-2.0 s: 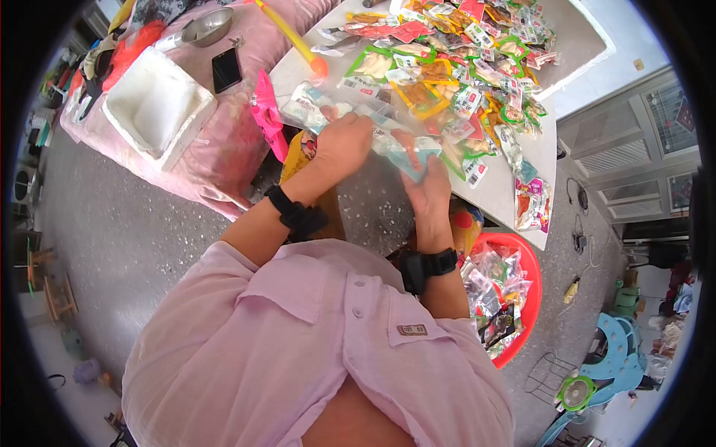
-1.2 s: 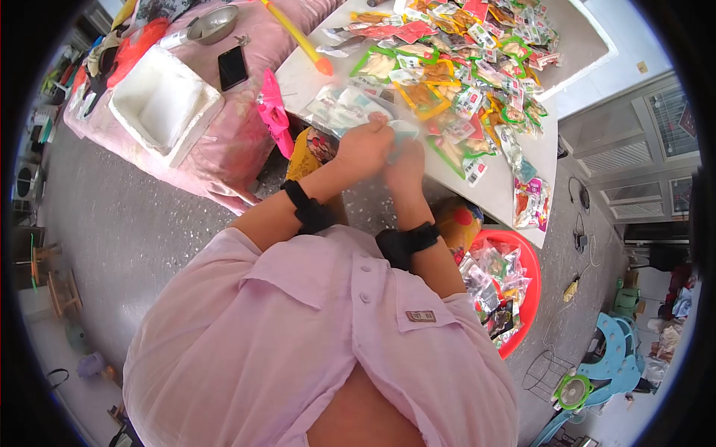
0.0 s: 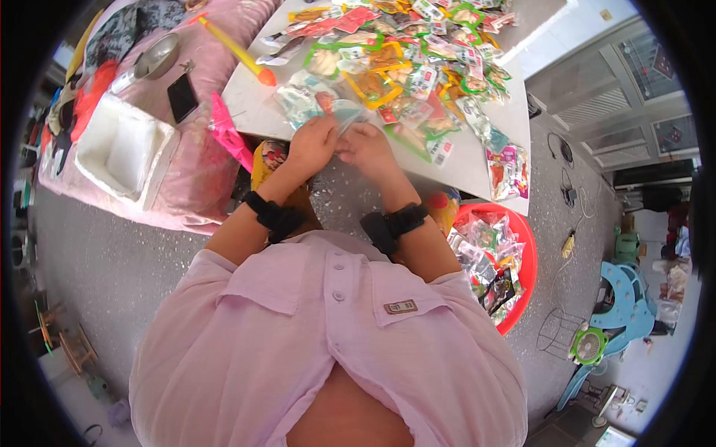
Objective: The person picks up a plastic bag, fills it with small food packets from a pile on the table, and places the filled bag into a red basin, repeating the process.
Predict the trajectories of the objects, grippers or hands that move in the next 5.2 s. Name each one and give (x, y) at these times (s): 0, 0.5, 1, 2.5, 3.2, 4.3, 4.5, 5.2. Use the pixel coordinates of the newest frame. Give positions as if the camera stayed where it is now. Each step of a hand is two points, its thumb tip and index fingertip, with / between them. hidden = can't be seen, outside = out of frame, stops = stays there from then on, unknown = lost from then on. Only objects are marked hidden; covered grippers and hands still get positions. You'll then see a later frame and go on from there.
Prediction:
clear plastic bag with blue packets: (315, 103) (318, 103) (316, 102) (315, 112) (313, 115) (307, 117) stops
light blue snack packet: (481, 123) (471, 110) (491, 100) (398, 162) (379, 164) (316, 125) (315, 121) (301, 118)
left hand: (334, 129)/(333, 128) (341, 130)/(340, 128) (342, 136)/(340, 133) (366, 171)/(358, 156) (344, 145)/(340, 142) (351, 155)/(345, 149) (345, 154)/(341, 148) (334, 155)/(333, 142)
right hand: (348, 132)/(345, 132) (469, 122)/(481, 112) (491, 108)/(490, 110) (420, 181)/(422, 172) (401, 169)/(401, 160) (348, 140)/(342, 130) (345, 144)/(340, 136) (333, 133)/(330, 132)

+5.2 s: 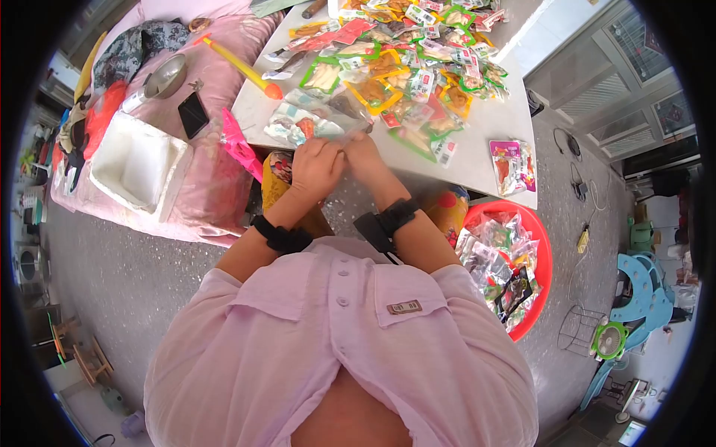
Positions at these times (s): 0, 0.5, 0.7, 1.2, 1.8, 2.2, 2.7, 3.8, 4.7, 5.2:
clear plastic bag with blue packets: (311, 121) (309, 124) (313, 126) (334, 188) (394, 240) (434, 249) (505, 274) (495, 250) hidden hidden
left hand: (340, 159)/(338, 147) (322, 159)/(328, 149) (306, 139)/(307, 133) (320, 152)/(326, 154) (371, 217)/(377, 213) (407, 216)/(413, 211) (359, 206)/(358, 207) (342, 204)/(341, 202) (154, 166)/(147, 163) (150, 176)/(150, 178)
right hand: (338, 138)/(335, 138) (368, 139)/(366, 137) (382, 135)/(381, 132) (364, 170)/(366, 152) (401, 238)/(407, 233) (447, 250)/(450, 246) (522, 273)/(522, 275) (491, 223)/(492, 221) (441, 204)/(443, 196) (439, 204)/(441, 196)

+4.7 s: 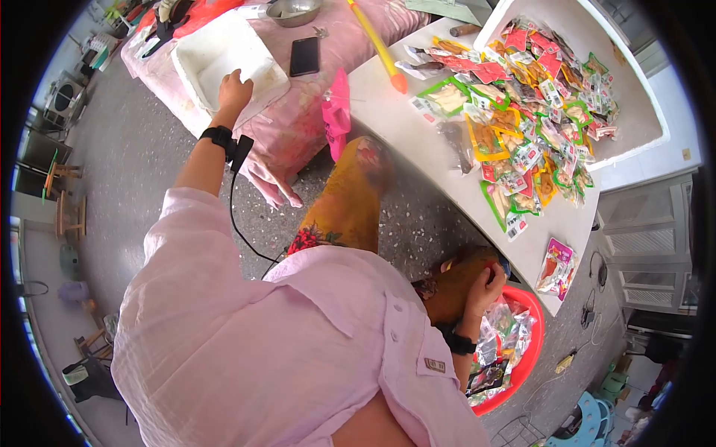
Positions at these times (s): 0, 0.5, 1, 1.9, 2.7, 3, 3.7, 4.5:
clear zip plastic bag: hidden (231, 75) (235, 97) (388, 191) (394, 189) (395, 191) (402, 194) (421, 197)
left hand: (245, 79)/(239, 72) (235, 86)/(233, 88) (250, 77)/(244, 86) (416, 190)/(405, 196) (417, 223)/(411, 217) (415, 222)/(409, 219) (411, 212)/(408, 216) (419, 223)/(417, 199)
right hand: (488, 271)/(495, 265) (487, 270)/(493, 264) (488, 270)/(492, 265) (423, 211)/(418, 215) (429, 211)/(424, 213) (429, 212)/(422, 212) (422, 211)/(418, 208) (420, 203)/(418, 201)

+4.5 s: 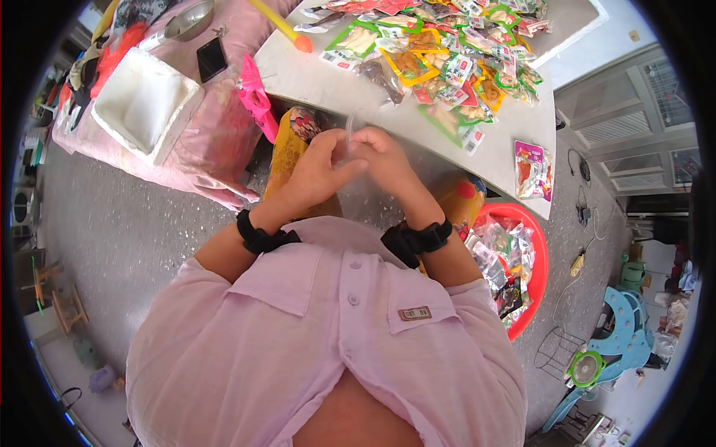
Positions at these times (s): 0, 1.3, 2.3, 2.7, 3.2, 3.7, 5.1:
clear zip plastic bag: (351, 140) (304, 43) (340, 57) (342, 77) (365, 119) (356, 119) (354, 98)
dark meat packet with red label: (379, 78) (379, 78) (377, 88) (411, 116) (414, 132) (404, 121) (403, 118)
left hand: (358, 165)/(349, 143) (267, 47)/(267, 29) (331, 81)/(331, 74) (351, 98)/(354, 92) (369, 109)/(378, 92) (361, 98)/(358, 96) (362, 116)/(358, 111)
right hand: (352, 146)/(351, 144) (392, 99)/(403, 92) (395, 96)/(401, 89) (449, 137)/(452, 128) (450, 152)/(448, 142) (435, 145)/(441, 136) (441, 141)/(439, 135)

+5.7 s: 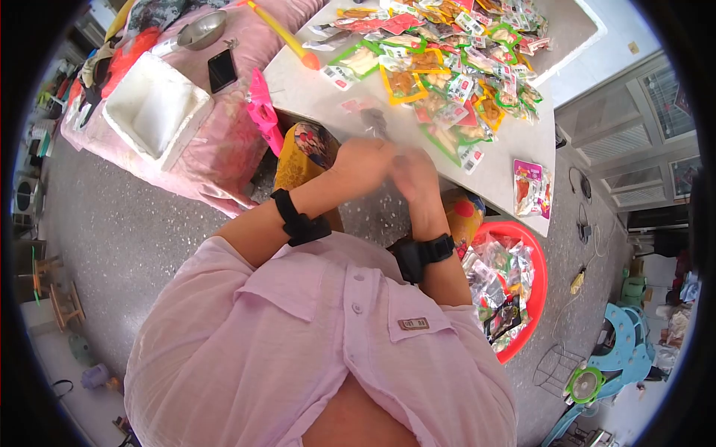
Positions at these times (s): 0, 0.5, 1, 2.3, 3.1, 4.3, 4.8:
clear zip plastic bag: (364, 121) (375, 95) (383, 95) (388, 100) (390, 104) (368, 109) (374, 107)
dark meat packet with red label: (375, 123) (370, 93) (377, 91) (384, 98) (382, 98) hidden hidden
dark meat packet with red label: (330, 42) (330, 42) (332, 36) (456, 158) (447, 150) (367, 112) (370, 114)
left hand: (386, 162)/(387, 155) (402, 138)/(401, 130) (329, 49)/(331, 41) (461, 191)/(464, 173) (407, 138)/(401, 135) (401, 147)/(396, 147) (368, 70)/(366, 66)
right hand: (405, 145)/(402, 141) (406, 107)/(403, 99) (417, 126)/(414, 122) (454, 181)/(463, 167) (472, 178)/(475, 166) (406, 139)/(401, 141) (411, 136)/(409, 130)

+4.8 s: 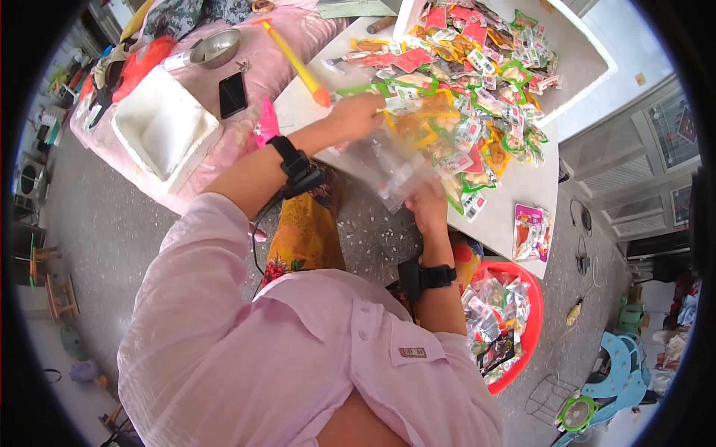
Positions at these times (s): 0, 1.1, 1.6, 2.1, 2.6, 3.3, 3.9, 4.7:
clear zip plastic bag: (383, 162) (393, 154) (413, 201) (413, 201) (413, 201) (419, 196) (407, 175) (401, 171)
dark meat packet with red label: (346, 67) (340, 58) (393, 159) (425, 228) (429, 262) (457, 237) (440, 213) (398, 171)
left hand: (379, 116)/(377, 111) (332, 38)/(330, 30) (347, 122)/(355, 94) (394, 206)/(396, 194) (423, 232)/(428, 225) (418, 204)/(416, 186) (400, 191)/(398, 187) (408, 199)/(404, 193)
right hand: (417, 184)/(415, 178) (429, 186)/(427, 181) (441, 202)/(426, 190) (432, 252)/(440, 221) (439, 280)/(444, 249) (477, 259)/(474, 253) (474, 228)/(470, 222) (421, 192)/(416, 184)

